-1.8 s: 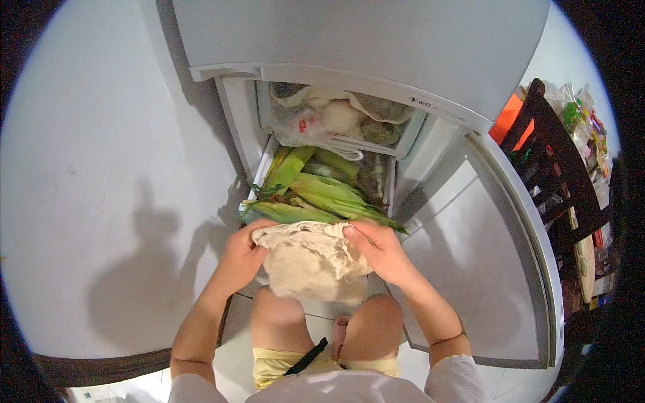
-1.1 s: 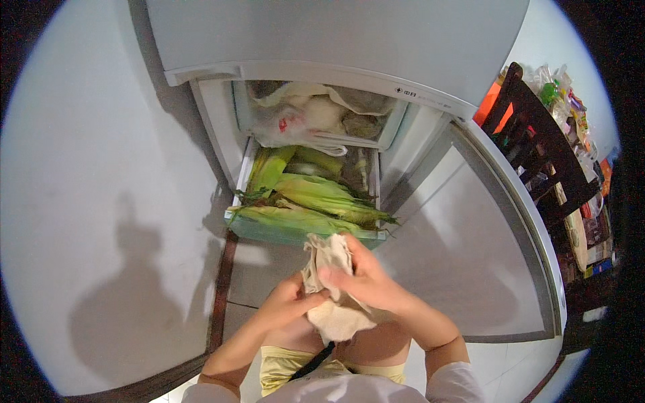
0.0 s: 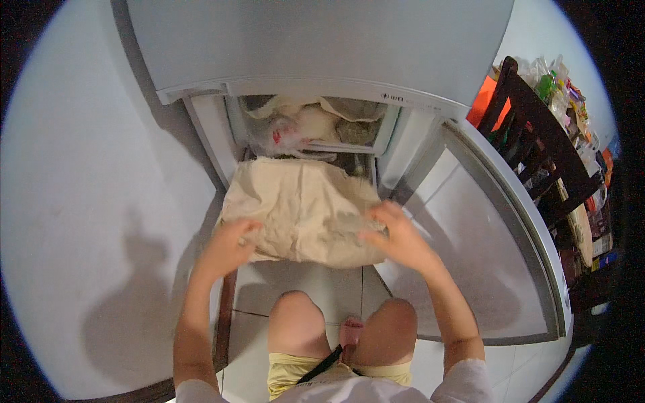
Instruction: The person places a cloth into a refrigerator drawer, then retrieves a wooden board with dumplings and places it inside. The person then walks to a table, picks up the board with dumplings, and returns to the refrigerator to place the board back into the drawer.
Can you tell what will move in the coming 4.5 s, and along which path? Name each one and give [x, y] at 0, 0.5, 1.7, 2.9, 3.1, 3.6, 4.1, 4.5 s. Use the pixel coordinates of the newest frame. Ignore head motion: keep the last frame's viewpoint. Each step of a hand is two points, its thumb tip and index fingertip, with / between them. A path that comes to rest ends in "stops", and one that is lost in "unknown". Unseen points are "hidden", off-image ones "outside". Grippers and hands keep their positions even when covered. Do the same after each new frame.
beige cloth: [302, 214] [304, 218] [307, 204] [310, 205] [310, 207] [303, 205] [319, 188] [319, 188]
left hand: [251, 243]/[257, 224] [258, 183]/[253, 179] [303, 156]/[292, 142] [308, 157]/[310, 143] [304, 156]/[306, 143] [305, 164]/[300, 147] [394, 213]/[388, 204] [543, 246]/[558, 219]
right hand: [366, 237]/[367, 213] [347, 199]/[353, 203] [320, 165]/[331, 148] [323, 160]/[330, 140] [324, 159]/[334, 142] [328, 167]/[337, 153] [504, 325]/[508, 310] [591, 258]/[580, 262]

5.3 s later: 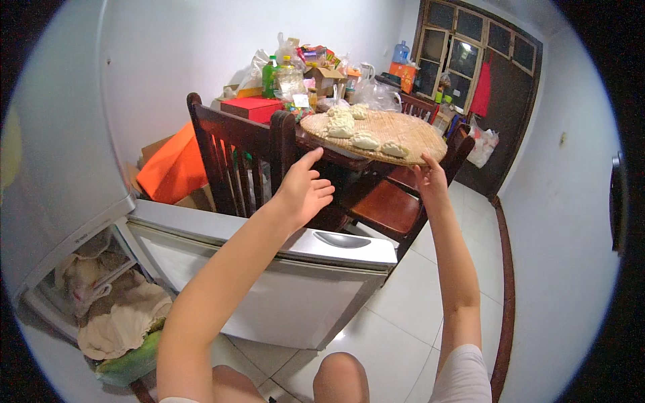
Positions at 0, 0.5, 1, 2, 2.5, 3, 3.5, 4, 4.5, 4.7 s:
round wooden board: [375, 135] [429, 133] [282, 229] [200, 323] [198, 325] [218, 358] [209, 375] [219, 381] [207, 381] [202, 374]
pair of white dumplings: hidden hidden hidden hidden hidden hidden hidden [40, 336] [20, 255] [81, 162]
left hand: [317, 148]/[319, 176] [297, 81]/[353, 82] [80, 301]/[133, 227] unknown
right hand: [425, 152]/[422, 153] [530, 189]/[519, 183] [517, 235]/[505, 207] [380, 256]/[356, 263] [357, 257]/[333, 259] [331, 226]/[326, 239] [67, 236]/[24, 186] [55, 345]/[38, 333] [24, 259]/[26, 266] [86, 142]/[75, 165]

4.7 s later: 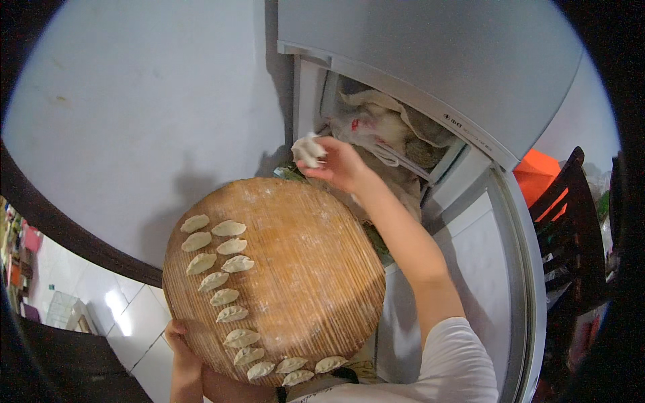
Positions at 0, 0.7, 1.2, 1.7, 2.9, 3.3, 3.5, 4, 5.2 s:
round wooden board: [274, 282] [273, 287] [266, 290] [267, 291] [272, 293] stops
pair of white dumplings: [230, 238] [230, 238] [230, 238] [230, 238] [232, 242] [356, 169] [380, 170] hidden hidden
left hand: [182, 325]/[197, 305] [185, 329]/[199, 305] [183, 336]/[192, 321] [193, 349]/[189, 336] [187, 332]/[202, 310] [185, 335]/[200, 313] [184, 335]/[199, 312] [184, 337]/[199, 316] [192, 330]/[216, 309]
right hand: [318, 140]/[307, 143] [353, 154]/[359, 152] [357, 161]/[360, 163] [369, 163]/[371, 162] [246, 256]/[235, 244] [356, 177]/[358, 172] [378, 175]/[387, 168] [384, 170]/[394, 163] [214, 226]/[205, 219]

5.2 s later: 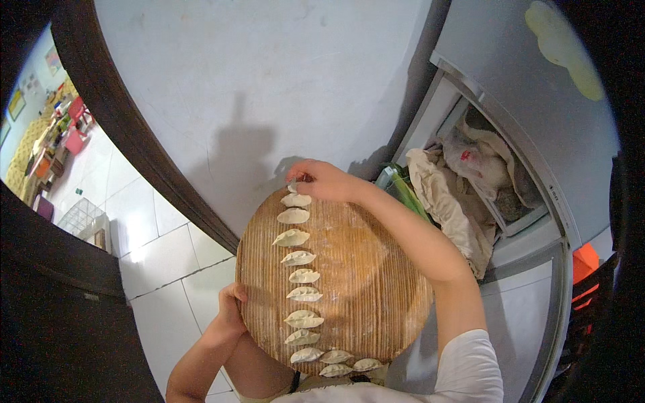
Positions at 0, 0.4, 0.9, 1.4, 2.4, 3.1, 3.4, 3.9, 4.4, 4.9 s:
round wooden board: [335, 282] [334, 282] [333, 275] [333, 274] [326, 273] [331, 272] [332, 271] [333, 271] [325, 271] [325, 271]
pair of white dumplings: [295, 195] [290, 197] [392, 159] [469, 200] hidden hidden hidden hidden hidden hidden
pair of white dumplings: [292, 227] [292, 227] [292, 227] [292, 227] [292, 227] [316, 198] [467, 192] hidden hidden hidden
pair of white dumplings: [301, 267] [301, 267] [301, 267] [301, 267] [301, 267] [301, 267] [301, 267] [301, 267] [301, 267] [285, 267]
left hand: [242, 295]/[272, 277] [239, 296]/[272, 275] [230, 296]/[248, 278] [231, 299]/[254, 274] [236, 304]/[261, 279] [233, 295]/[253, 274] [233, 298]/[252, 274] [232, 296]/[248, 277] [224, 304]/[240, 283] [233, 303]/[257, 278]
right hand: [300, 192]/[290, 181] [300, 207]/[283, 194] [386, 162]/[381, 152] [462, 209]/[467, 201] [300, 262]/[283, 230] [317, 219]/[312, 197] [471, 193]/[468, 188] [472, 207]/[483, 212] [461, 210]/[468, 207] [309, 278]/[286, 263]

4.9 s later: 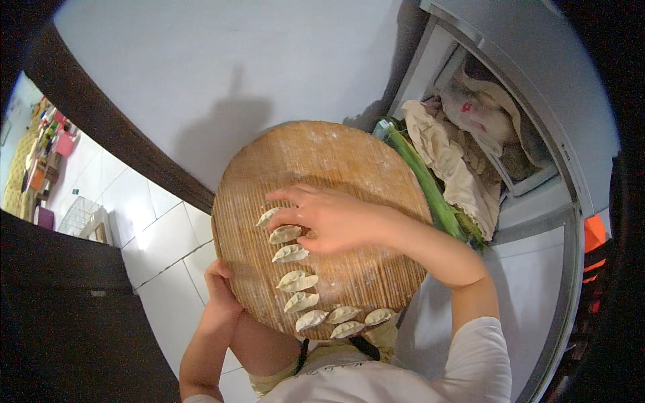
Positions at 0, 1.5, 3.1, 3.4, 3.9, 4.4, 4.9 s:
beige cloth: [453, 169] [453, 169] [439, 159] [440, 157] [463, 166] stops
pair of white dumplings: [294, 267] [294, 267] [294, 267] [294, 267] [294, 267] [290, 268] [398, 224]
left hand: [228, 270]/[252, 242] [224, 267]/[237, 254] [220, 270]/[232, 263] [222, 273]/[234, 258] [226, 275]/[241, 253] [227, 268]/[243, 247] [228, 268]/[246, 245]
right hand: [303, 236]/[278, 222] [427, 124]/[430, 120] [431, 124]/[433, 121] [426, 124]/[434, 126] [405, 133]/[403, 125] [316, 285]/[294, 269] [324, 273]/[307, 250]

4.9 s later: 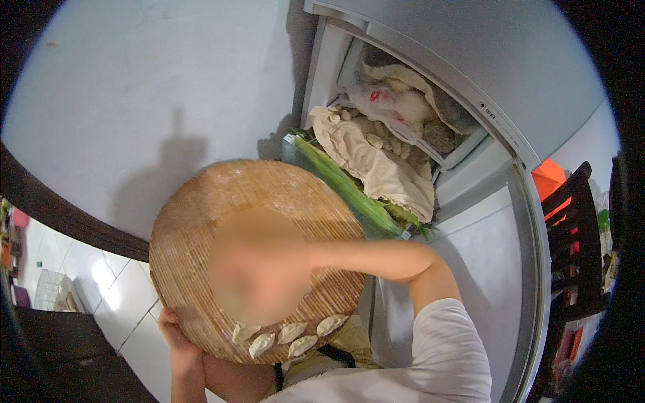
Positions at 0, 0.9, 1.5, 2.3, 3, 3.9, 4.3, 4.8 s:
pair of white dumplings: [321, 234] [412, 157] [401, 152] hidden hidden hidden hidden hidden
pair of white dumplings: [254, 338] [254, 338] [254, 338] [250, 339] [373, 168] [390, 143] [391, 144] [361, 137]
right hand: [255, 302]/[234, 284] [409, 164]/[421, 160] [402, 156]/[402, 153] [274, 349]/[250, 342] [390, 171]/[373, 155] [385, 149]/[388, 145] [388, 146]/[391, 140] [366, 140]/[359, 132]

